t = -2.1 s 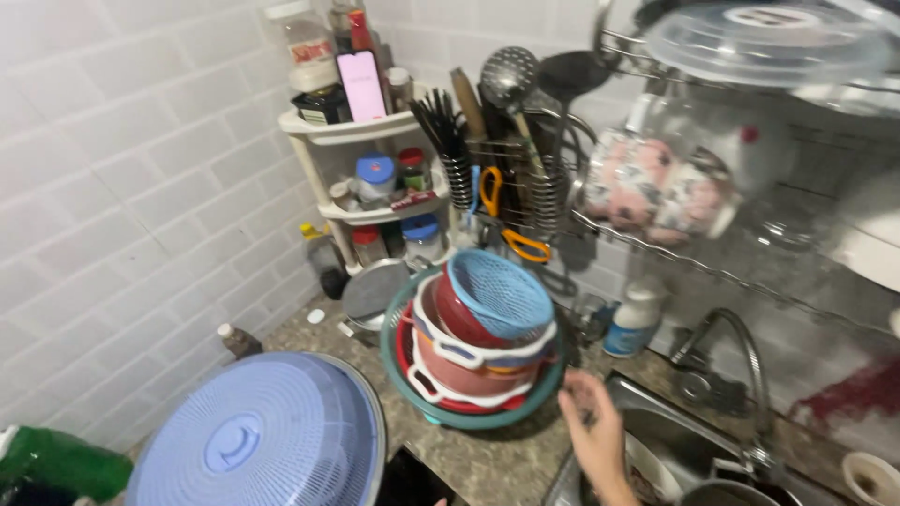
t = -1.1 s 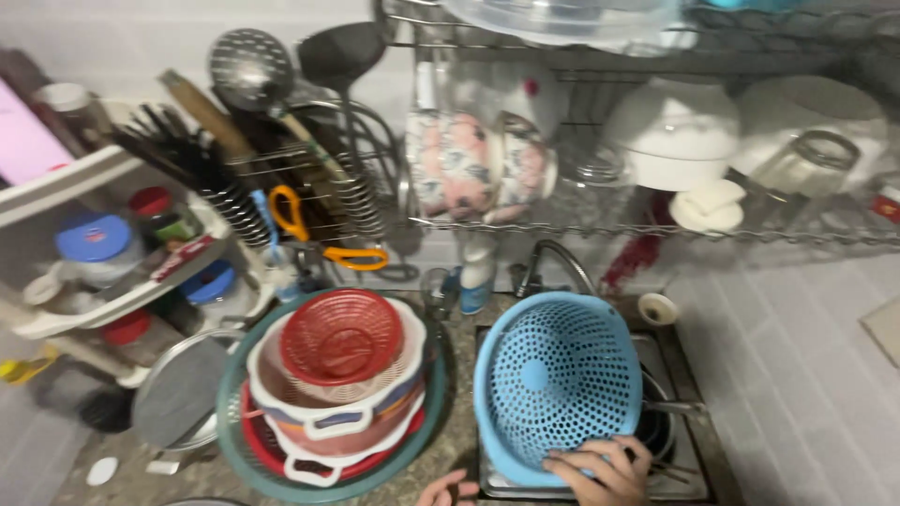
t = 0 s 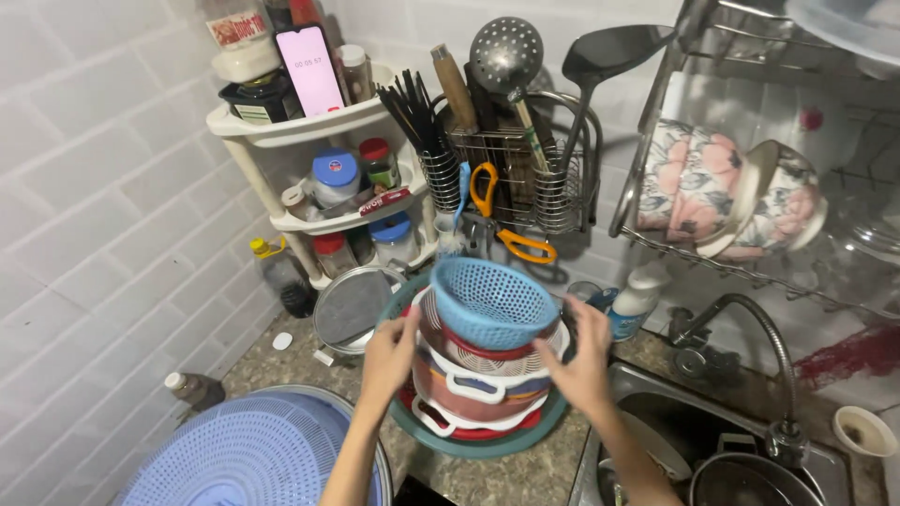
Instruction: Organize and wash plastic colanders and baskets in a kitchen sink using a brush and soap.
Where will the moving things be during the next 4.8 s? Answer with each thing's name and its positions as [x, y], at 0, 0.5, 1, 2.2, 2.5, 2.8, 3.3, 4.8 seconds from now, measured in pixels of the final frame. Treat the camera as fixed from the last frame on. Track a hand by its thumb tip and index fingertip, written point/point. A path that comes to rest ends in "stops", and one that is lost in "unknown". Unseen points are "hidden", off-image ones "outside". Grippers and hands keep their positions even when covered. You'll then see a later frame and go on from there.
small light blue colander: [494, 302] [494, 302] [491, 305] [669, 504] outside [608, 497] [605, 495] [490, 325]
small red colander: [485, 351] [485, 351] [474, 350] outside hidden hidden hidden [484, 388]
cream-white handled colander: [489, 358] [493, 354] [483, 360] outside outside outside outside outside
left hand: [418, 317]/[414, 320] [418, 308]/[412, 307] [402, 320]/[423, 336] outside outside outside/[487, 503] outside/[491, 498] outside
right hand: [537, 342]/[569, 297] [557, 337]/[559, 325] [552, 347]/[555, 338] outside outside outside/[687, 505] [656, 494]/[654, 447] [542, 341]/[542, 321]

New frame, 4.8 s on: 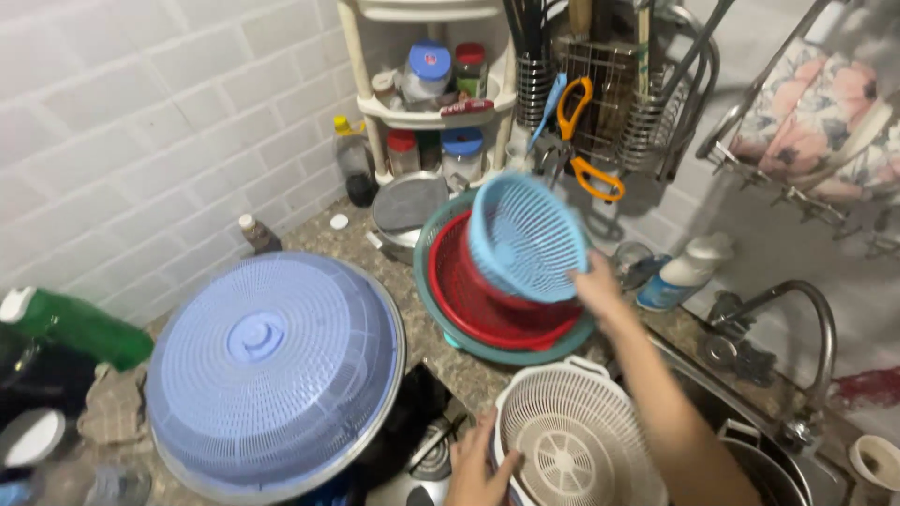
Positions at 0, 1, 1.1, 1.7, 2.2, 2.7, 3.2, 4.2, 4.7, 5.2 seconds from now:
small light blue colander: [527, 239] [486, 244] [488, 244] [493, 224] [431, 189] [229, 182] [130, 247] [116, 242] [107, 253] [129, 240]
small red colander: [506, 292] [471, 301] [470, 299] [458, 282] [442, 259] [255, 260] [145, 312] [124, 293] [129, 305] [149, 292]
large red colander: [492, 295] [494, 304] [496, 301] [500, 291] [456, 243] [298, 205] [215, 293] [188, 307] [177, 310] [189, 273]
large teal nested colanders: [495, 302] [497, 303] [498, 300] [503, 289] [458, 257] [305, 262] [207, 312] [162, 301] [152, 310] [221, 290]
cream-white handled colander: [574, 443] [559, 385] stops
left hand: [516, 458]/[491, 410] [405, 271]/[439, 290] [409, 275]/[444, 290] [417, 272]/[443, 276] [349, 268]/[373, 277] [131, 282]/[194, 274] [123, 355]/[149, 329] [118, 368]/[136, 353] [137, 377]/[146, 363] [94, 392]/[132, 379]
right hand: [572, 271]/[576, 254] [610, 294]/[603, 301] [604, 292]/[588, 297] [603, 284]/[578, 283] [564, 196]/[536, 204] [406, 132]/[386, 160] [317, 210]/[295, 231] [306, 257]/[294, 261] [300, 268]/[293, 255] [324, 268]/[320, 247]

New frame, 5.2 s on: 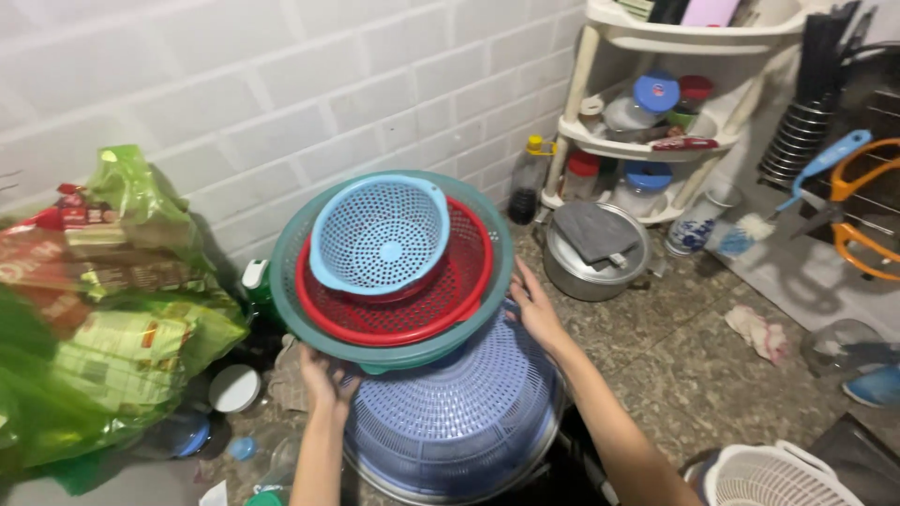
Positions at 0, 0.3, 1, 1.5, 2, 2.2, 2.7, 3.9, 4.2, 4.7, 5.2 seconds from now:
cream-white handled colander: [780, 481] [780, 481] [780, 481] outside outside outside [700, 445] [687, 334] [623, 294] [633, 377] [707, 388]
white handled colander: hidden hidden hidden outside outside outside [635, 497] [688, 476] [741, 498] outside outside
periwinkle blue colander: hidden hidden hidden outside outside outside [641, 487] [745, 425] [697, 378] [691, 447] hidden
orange plastic basket: hidden hidden hidden hidden hidden hidden hidden [737, 454] [714, 460] [680, 468] hidden
pink plastic basin: hidden hidden hidden hidden hidden outside [636, 497] [689, 452] [669, 404] hidden hidden
left hand: [303, 342]/[324, 335] [366, 444]/[379, 442] outside outside [672, 465]/[655, 465] [678, 440]/[650, 451] [631, 379]/[617, 395] [611, 344]/[613, 336] [565, 325]/[568, 314] [571, 370]/[570, 354] [654, 388]/[637, 353]
right hand: [513, 288]/[511, 263] [597, 338]/[587, 309] outside outside outside outside outside [666, 481]/[655, 475] outside outside outside

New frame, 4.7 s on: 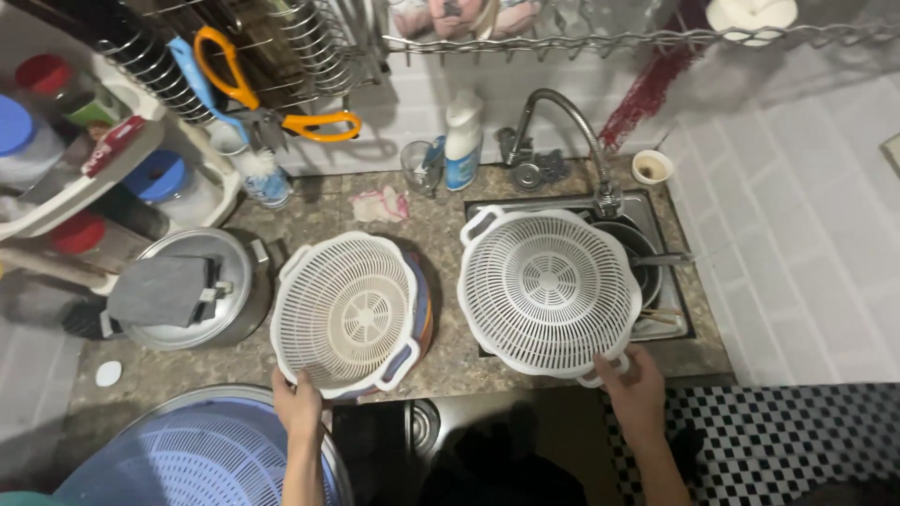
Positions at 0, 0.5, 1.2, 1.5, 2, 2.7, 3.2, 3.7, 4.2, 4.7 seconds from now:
cream-white handled colander: [346, 312] [381, 262] [374, 248] stops
white handled colander: [548, 291] [570, 296] [519, 304] [477, 338] [352, 353] [109, 404] outside outside outside outside
left hand: [304, 370]/[293, 359] [355, 308]/[323, 300] [426, 348]/[454, 325] [370, 367]/[402, 343] [359, 438]/[337, 422] outside outside outside outside [262, 464]/[243, 447]
right hand: [599, 358]/[606, 352] [632, 368]/[645, 353] [589, 369]/[596, 377] [553, 372]/[576, 368] [492, 332]/[459, 321] [251, 318]/[228, 331] [40, 320]/[47, 334] [72, 324]/[98, 322] [18, 453]/outside [319, 341]/[310, 328]

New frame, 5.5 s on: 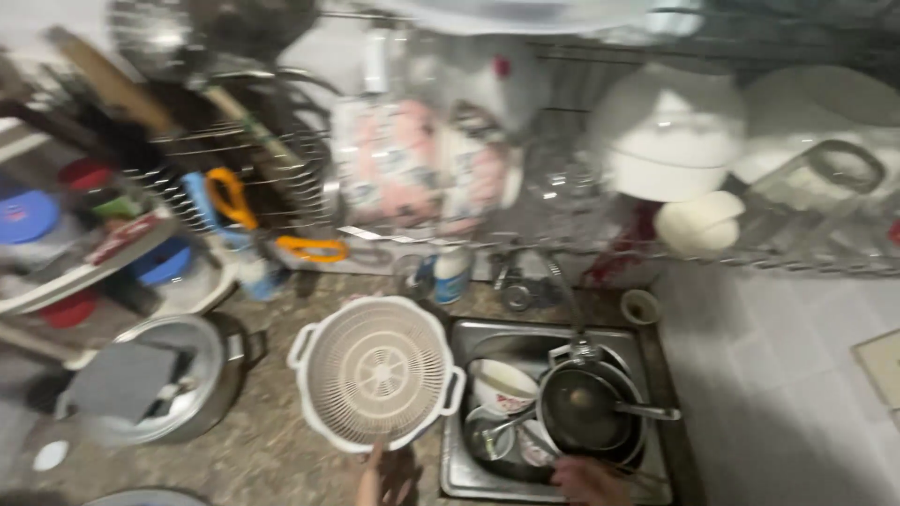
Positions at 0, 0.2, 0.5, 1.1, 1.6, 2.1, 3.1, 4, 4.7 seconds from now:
cream-white handled colander: [377, 372] [377, 372] [377, 372] [377, 372] [395, 360] [359, 389] [281, 431] [310, 445] [377, 416]
periwinkle blue colander: hidden hidden hidden hidden hidden hidden [320, 431] [349, 433] hidden
orange plastic basket: hidden hidden hidden hidden hidden hidden [347, 430] [374, 424] hidden
pink plastic basin: hidden hidden hidden hidden hidden hidden [373, 420] [395, 416] hidden
white scrub brush: hidden hidden hidden hidden hidden hidden hidden [440, 398] [484, 382]
right hand: [584, 462]/[563, 457] [645, 388]/[651, 369] [559, 379]/[566, 339] [552, 293]/[553, 295] [590, 282]/[592, 284] [431, 263]/[427, 252] [452, 252]/[453, 249] [430, 433]/[427, 426] [463, 407]/[457, 415]

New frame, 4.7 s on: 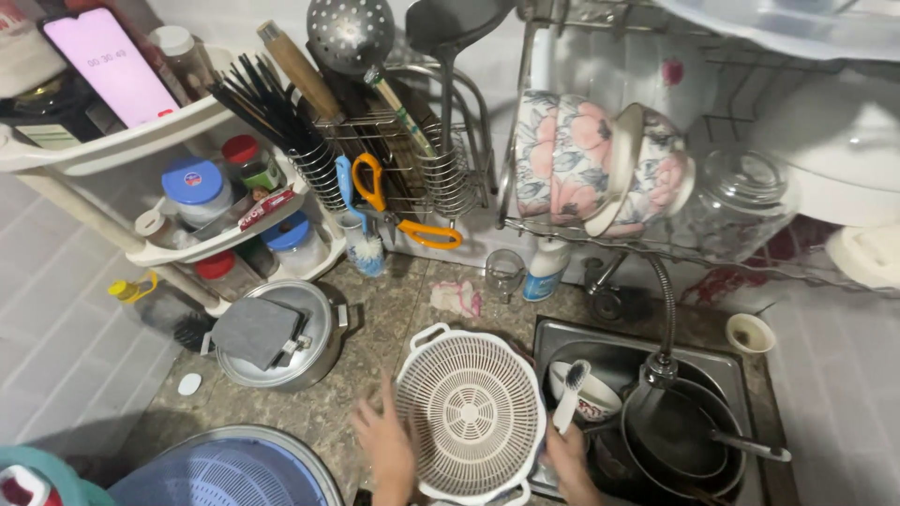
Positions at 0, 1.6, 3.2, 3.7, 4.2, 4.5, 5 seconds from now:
cream-white handled colander: [468, 415] [286, 371] hidden hidden [513, 422] [532, 426] [516, 414]
periwinkle blue colander: hidden [365, 396] hidden hidden hidden hidden [472, 478]
orange plastic basket: hidden [470, 396] [416, 405] [331, 401] [394, 422] [418, 423] hidden
white scrub brush: [570, 395] [556, 386] hidden hidden [601, 422] [583, 410] [579, 393]
left hand: [417, 413]/[397, 386] [282, 436]/[285, 404] [364, 454]/[347, 442] [301, 468]/[297, 462] outside/[358, 483] [374, 491]/[355, 481] unknown
right hand: [545, 416]/[538, 424] [523, 394]/[528, 397] unknown

